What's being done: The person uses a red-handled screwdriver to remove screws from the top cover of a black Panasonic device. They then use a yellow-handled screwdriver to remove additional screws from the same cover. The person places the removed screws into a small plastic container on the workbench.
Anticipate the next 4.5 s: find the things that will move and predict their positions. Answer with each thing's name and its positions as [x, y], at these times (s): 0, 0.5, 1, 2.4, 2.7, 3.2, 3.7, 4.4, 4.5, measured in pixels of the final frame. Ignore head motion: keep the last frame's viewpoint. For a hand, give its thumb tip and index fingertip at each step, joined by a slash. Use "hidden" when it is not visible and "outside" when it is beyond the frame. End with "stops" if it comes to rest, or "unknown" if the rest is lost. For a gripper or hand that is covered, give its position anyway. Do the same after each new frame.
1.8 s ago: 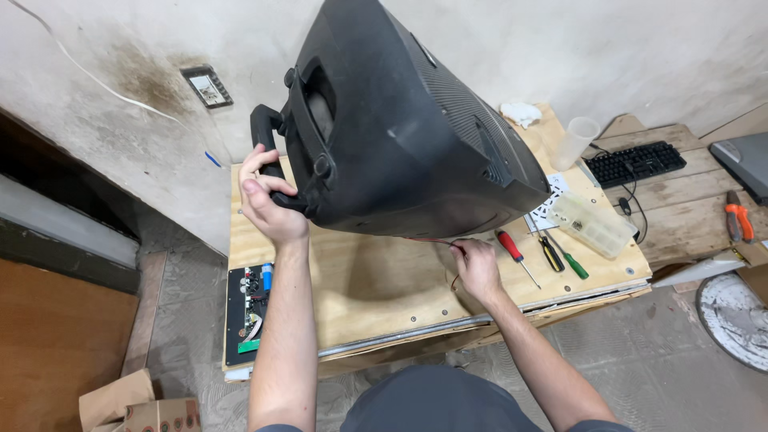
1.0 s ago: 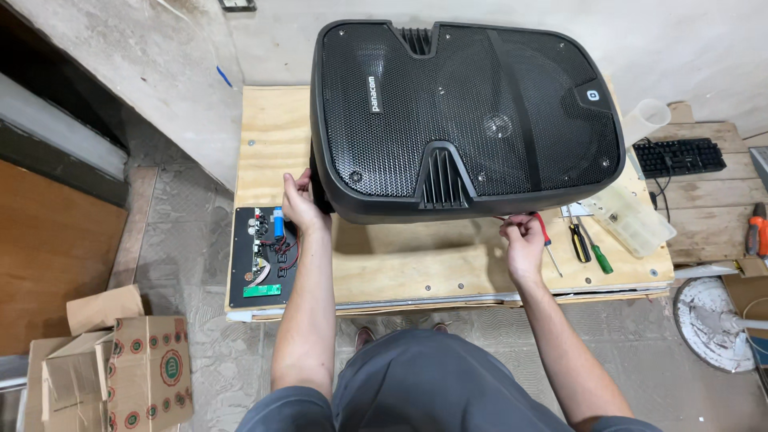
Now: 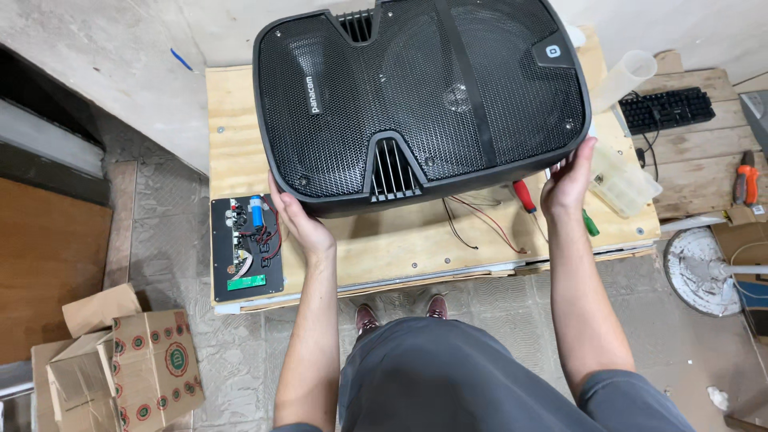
black speaker with mesh grille: [422, 102] [420, 122] [424, 136] [402, 142] stops
red-handled screwdriver: [527, 202] [527, 202] [527, 202] [552, 215] [531, 221] [594, 196] [676, 131] [608, 119] [607, 119]
small metal screw: [569, 124] [574, 155] [578, 174] [571, 184] [571, 184] [571, 184] [571, 184] hidden hidden
left hand: [283, 192]/[269, 170] [275, 211]/[261, 191] [275, 225]/[259, 208] [557, 224]/[582, 168] [566, 219]/[583, 164] [558, 226]/[581, 166] [569, 226]/[574, 170] [601, 163]/[605, 160] [600, 165]/[607, 160]
right hand: [594, 134]/[580, 117] [592, 166]/[579, 159] [596, 185]/[584, 175] [561, 212]/[562, 205] [544, 222]/[539, 207] [594, 199]/[605, 173] [678, 142]/[722, 93] [620, 128]/[647, 87] [621, 130]/[650, 87]

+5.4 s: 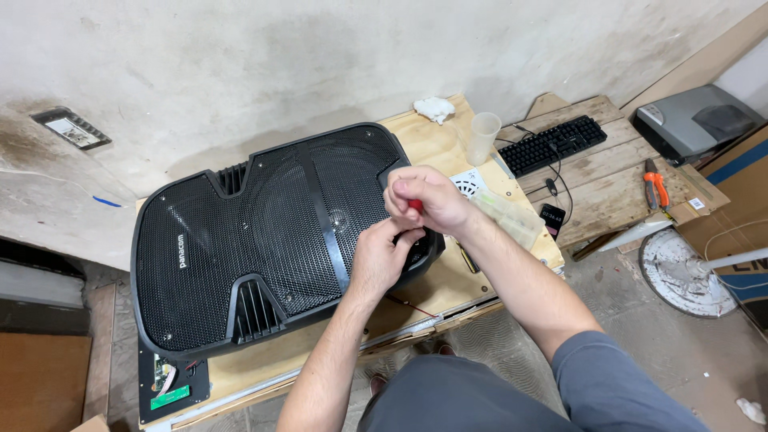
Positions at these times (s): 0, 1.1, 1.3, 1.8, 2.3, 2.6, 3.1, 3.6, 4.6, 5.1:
right hand: [391, 182]/[400, 206] [372, 182]/[369, 200] [379, 191]/[411, 187] [408, 217]/[410, 205] [410, 219]/[413, 210] [394, 212]/[418, 189] [392, 218]/[394, 190] [389, 215]/[388, 185] [394, 209]/[400, 165] [397, 208]/[406, 163]

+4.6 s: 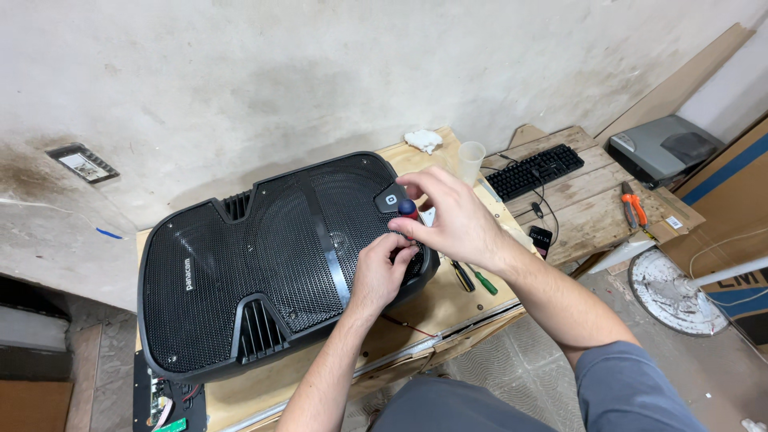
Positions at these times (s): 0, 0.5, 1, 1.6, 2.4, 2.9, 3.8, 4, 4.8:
red-handled screwdriver: [408, 214] [412, 215] [410, 217] [404, 212] [409, 212] [412, 213] [402, 217] [411, 214] [364, 252]
left hand: [414, 249]/[411, 248] [415, 248]/[413, 247] [413, 235]/[414, 216] [421, 231]/[398, 222] [424, 233]/[410, 217] [422, 235]/[410, 223] [425, 236]/[409, 221] [404, 227]/[415, 208] [387, 232]/[386, 220]
right hand: [394, 221]/[398, 182] [396, 221]/[403, 180] [408, 215]/[397, 195] [396, 214]/[402, 192] [398, 215]/[399, 188] [395, 221]/[393, 191] [398, 219]/[393, 198] [424, 202]/[401, 183] [420, 238]/[416, 235]

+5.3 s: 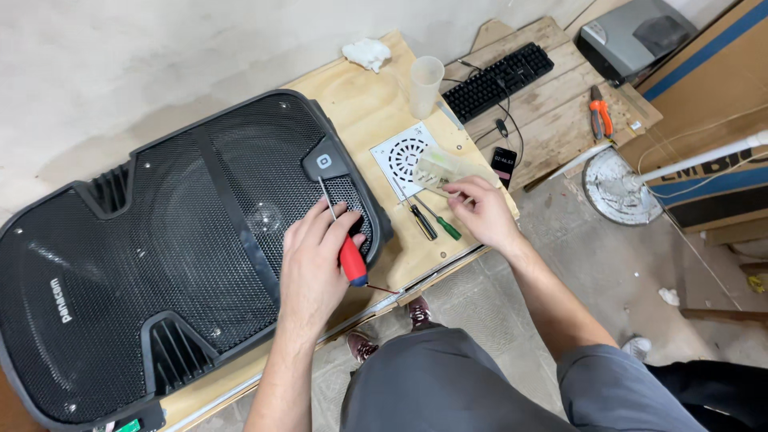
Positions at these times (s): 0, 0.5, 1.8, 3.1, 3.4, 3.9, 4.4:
red-handled screwdriver: [348, 252] [344, 261] [357, 234] hidden hidden [416, 237] [416, 237]
yellow and black screwdriver: [421, 220] [421, 220] hidden [417, 214] [418, 216] [410, 184] [173, 290]
left hand: [364, 235]/[356, 213] [361, 237]/[356, 214] [340, 234]/[333, 190] [385, 247]/[360, 206] [385, 247]/[360, 206] [316, 225]/[269, 187] [211, 317]/[220, 302]
right hand: [452, 201]/[446, 188] [444, 205]/[441, 186] [350, 249]/[346, 217] [413, 227]/[430, 219] [413, 226]/[431, 218] [402, 193]/[407, 173] [156, 314]/[124, 268]

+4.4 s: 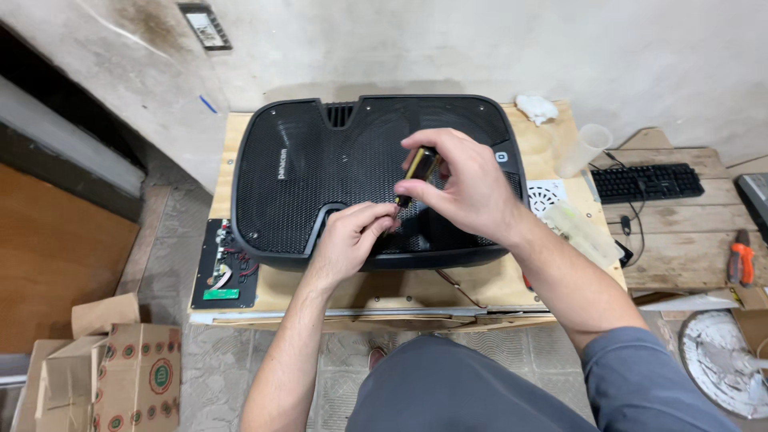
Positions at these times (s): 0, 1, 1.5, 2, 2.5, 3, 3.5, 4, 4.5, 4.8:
yellow and black screwdriver: [415, 174] [360, 202] [360, 203] [350, 212] [356, 199] [352, 203] [353, 202] [361, 194] [353, 196] [348, 202]
left hand: [391, 220]/[403, 213] [374, 227]/[374, 225] [374, 229]/[372, 227] stops
right hand: [395, 184]/[404, 143] [350, 169]/[338, 177] [351, 164]/[339, 177] [329, 194]/[319, 199] [342, 206]/[340, 182] [352, 199]/[339, 178] [351, 190]/[338, 179] [370, 187]/[356, 149] [361, 173]/[343, 159] [354, 189]/[337, 181]

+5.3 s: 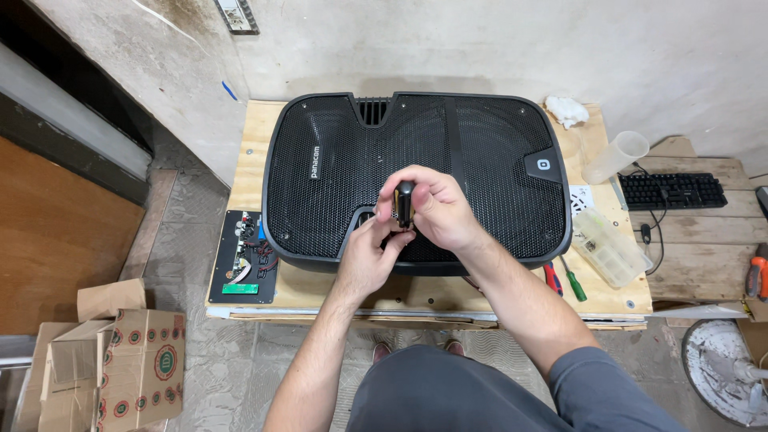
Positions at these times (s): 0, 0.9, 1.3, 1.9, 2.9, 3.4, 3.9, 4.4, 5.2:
yellow and black screwdriver: [403, 206] [411, 212] [404, 206] [411, 201] [410, 213] [411, 217] [404, 224] [404, 208] [409, 224]
left hand: [411, 234]/[407, 233] [414, 236]/[404, 236] [413, 234]/[408, 239] [410, 231]/[411, 230] [413, 234]/[411, 234] [418, 234]/[415, 234] [416, 238]/[404, 231] [417, 223]/[402, 209] [431, 224]/[398, 210]
right hand: [418, 185]/[383, 191] [427, 166]/[389, 199] [417, 188]/[378, 200] [416, 167]/[390, 174] [388, 193]/[388, 219] [388, 194]/[392, 229] [380, 204]/[418, 190] [399, 207]/[413, 191] [413, 243]/[409, 217]

